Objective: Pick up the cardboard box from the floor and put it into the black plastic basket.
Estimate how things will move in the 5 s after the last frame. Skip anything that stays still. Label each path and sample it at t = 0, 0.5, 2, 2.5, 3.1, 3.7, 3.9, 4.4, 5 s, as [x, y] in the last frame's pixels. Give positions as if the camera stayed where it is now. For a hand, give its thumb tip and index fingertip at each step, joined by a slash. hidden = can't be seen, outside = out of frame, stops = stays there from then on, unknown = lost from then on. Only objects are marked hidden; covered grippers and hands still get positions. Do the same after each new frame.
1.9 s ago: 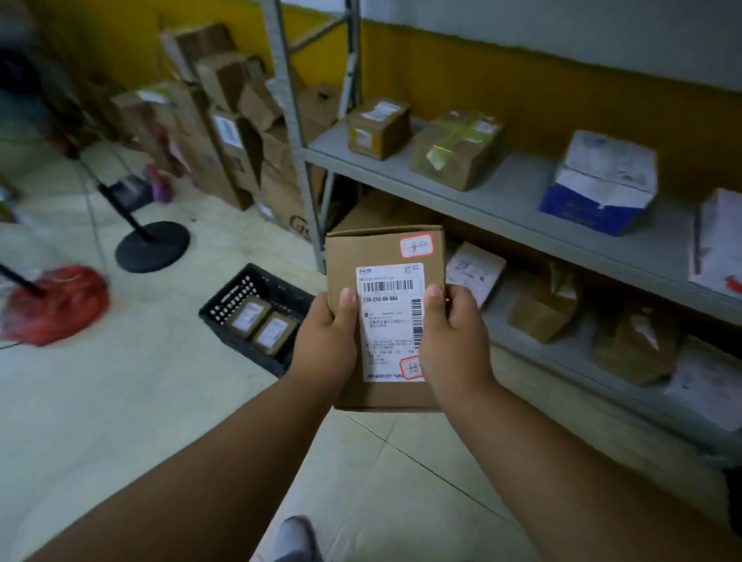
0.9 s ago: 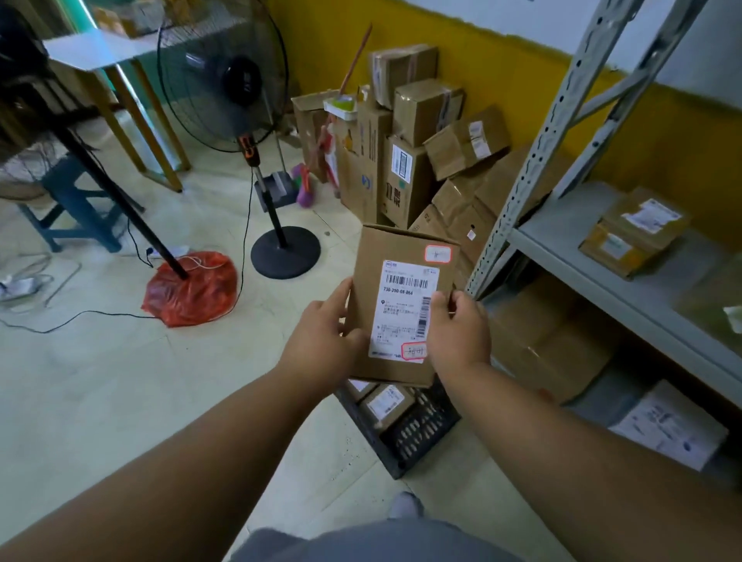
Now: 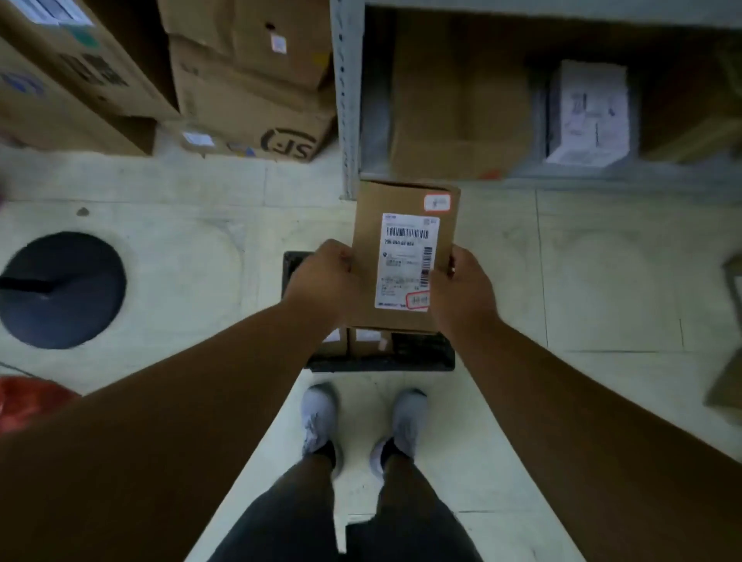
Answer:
brown box with white label and two red-edged stickers: [402, 257] [370, 317] [364, 325] [365, 323] [372, 336] [372, 336] [372, 336] hidden hidden
left hand: [352, 271]/[356, 260] [347, 333]/[347, 327] [347, 320]/[348, 301] [342, 325]/[343, 305] [364, 291]/[369, 270] unknown
right hand: [437, 257]/[427, 261] [388, 316]/[385, 320] [362, 323]/[366, 296] [361, 335]/[376, 307] [372, 289]/[385, 255] unknown

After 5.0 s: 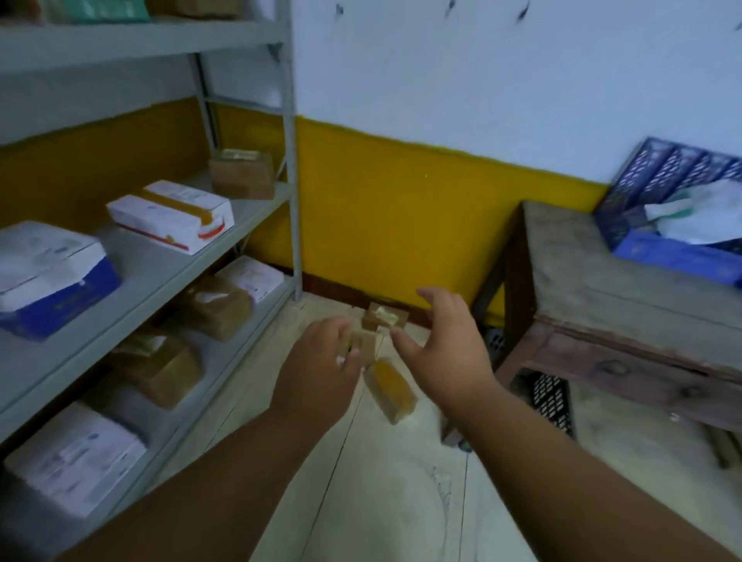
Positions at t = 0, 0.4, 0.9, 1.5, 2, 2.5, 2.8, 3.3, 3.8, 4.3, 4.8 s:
long cardboard box with orange tape: [391, 389] [391, 389] [391, 389] [391, 389] [386, 383] [376, 340] [383, 257] [375, 144] [372, 139] [305, 182] outside
left hand: [354, 347]/[352, 327] [370, 266]/[369, 250] [381, 227]/[378, 216] [376, 323]/[377, 318] [373, 380]/[370, 383] [356, 331]/[357, 345] [361, 240]/[377, 256] [351, 106]/[357, 133] [338, 127]/[333, 129] [224, 191]/[235, 202] outside
right hand: [394, 328]/[416, 285] [394, 256]/[410, 229] [395, 239]/[406, 220] [384, 336]/[391, 326] [378, 394]/[390, 370] [373, 335]/[389, 328] [395, 252]/[403, 249] [397, 135]/[388, 143] [395, 120]/[393, 133] [338, 178]/[335, 163] [266, 554]/[248, 443]

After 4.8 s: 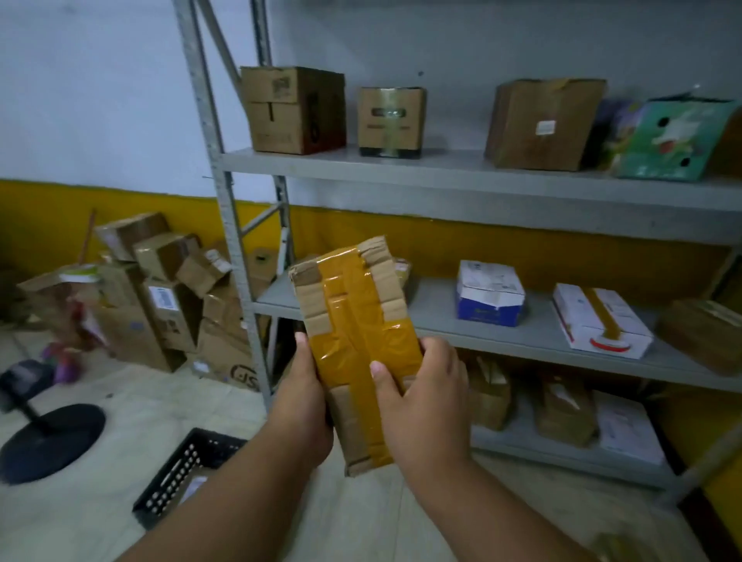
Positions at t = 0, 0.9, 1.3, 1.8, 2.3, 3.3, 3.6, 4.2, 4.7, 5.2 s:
long cardboard box with orange tape: [357, 353] [18, 346] [102, 313] [136, 332] [211, 417] [244, 487] [246, 493] [253, 502] stops
left hand: [303, 327]/[344, 333] outside [95, 317]/[104, 312] [137, 330]/[145, 332] [206, 414]/[213, 414] [239, 472]/[238, 483] [240, 488]/[238, 495] [242, 502]/[247, 495] [241, 509]/[244, 505] [236, 506]/[237, 508]
right hand: [374, 356]/[407, 339] [14, 333]/[105, 301] [120, 306]/[147, 297] [161, 329]/[175, 327] [221, 414]/[238, 401] [248, 488]/[261, 480] [244, 498]/[260, 484] [246, 508]/[257, 500] [243, 511]/[259, 492] [240, 509]/[249, 491]

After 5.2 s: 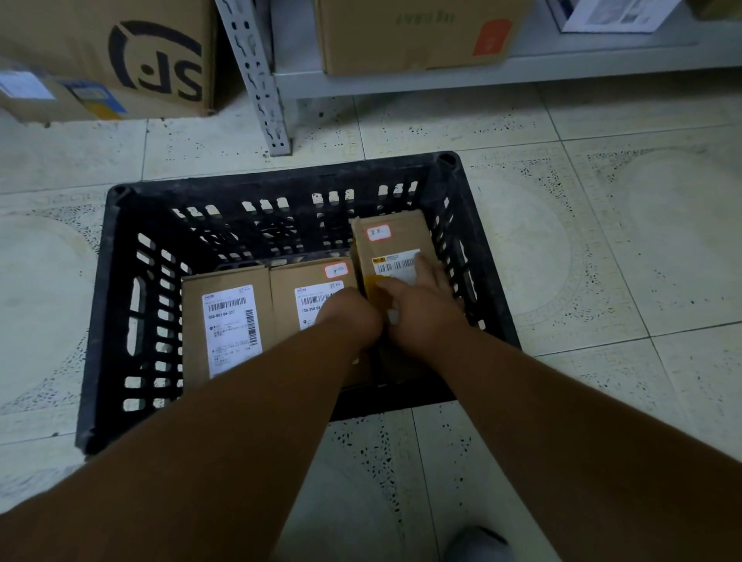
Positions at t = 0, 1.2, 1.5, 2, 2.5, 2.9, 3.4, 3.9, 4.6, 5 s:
long cardboard box with orange tape: [397, 290] [400, 302] [415, 323] stops
left hand: [366, 313]/[366, 315] [371, 277]/[372, 250] [360, 172]/[364, 145] unknown
right hand: [385, 315]/[377, 276] [388, 262]/[386, 233] [401, 183]/[410, 137] unknown

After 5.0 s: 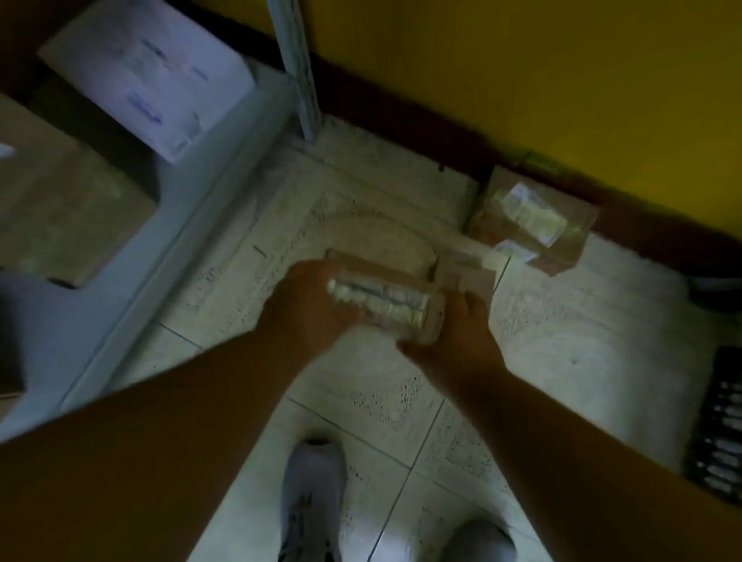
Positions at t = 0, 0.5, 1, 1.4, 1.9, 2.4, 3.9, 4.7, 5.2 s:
flat taped cardboard box with blue-and-white label: [380, 301] [384, 267] hidden hidden hidden hidden hidden hidden hidden
left hand: [363, 312]/[342, 267] [379, 294]/[338, 248] unknown
right hand: [397, 345]/[439, 288] [416, 267]/[435, 262] unknown

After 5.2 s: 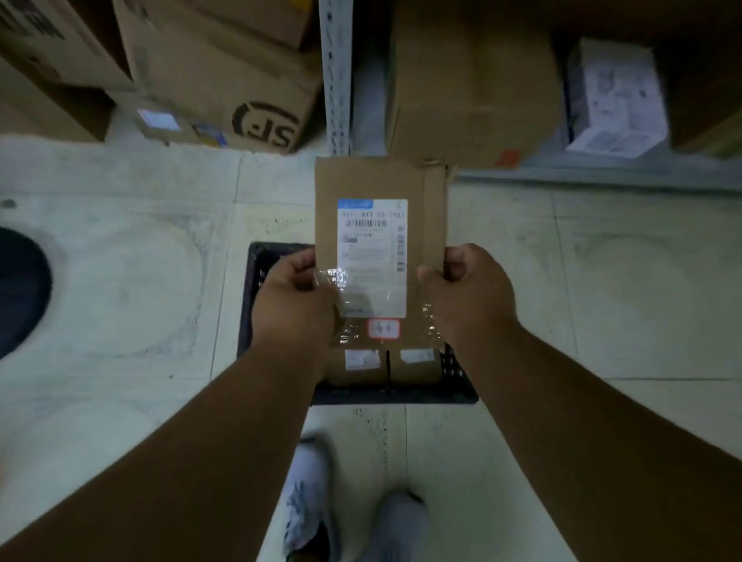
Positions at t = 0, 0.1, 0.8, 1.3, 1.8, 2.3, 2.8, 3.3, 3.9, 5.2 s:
flat taped cardboard box with blue-and-white label: [381, 253] [380, 282] [361, 329] [369, 350] [369, 350] [369, 350] hidden hidden hidden hidden
left hand: [332, 287]/[327, 257] [333, 303]/[335, 281] [334, 342]/[329, 318] [356, 291]/[355, 249] unknown
right hand: [422, 264]/[430, 258] [415, 287]/[420, 284] [387, 336]/[389, 332] [396, 265]/[410, 218] unknown

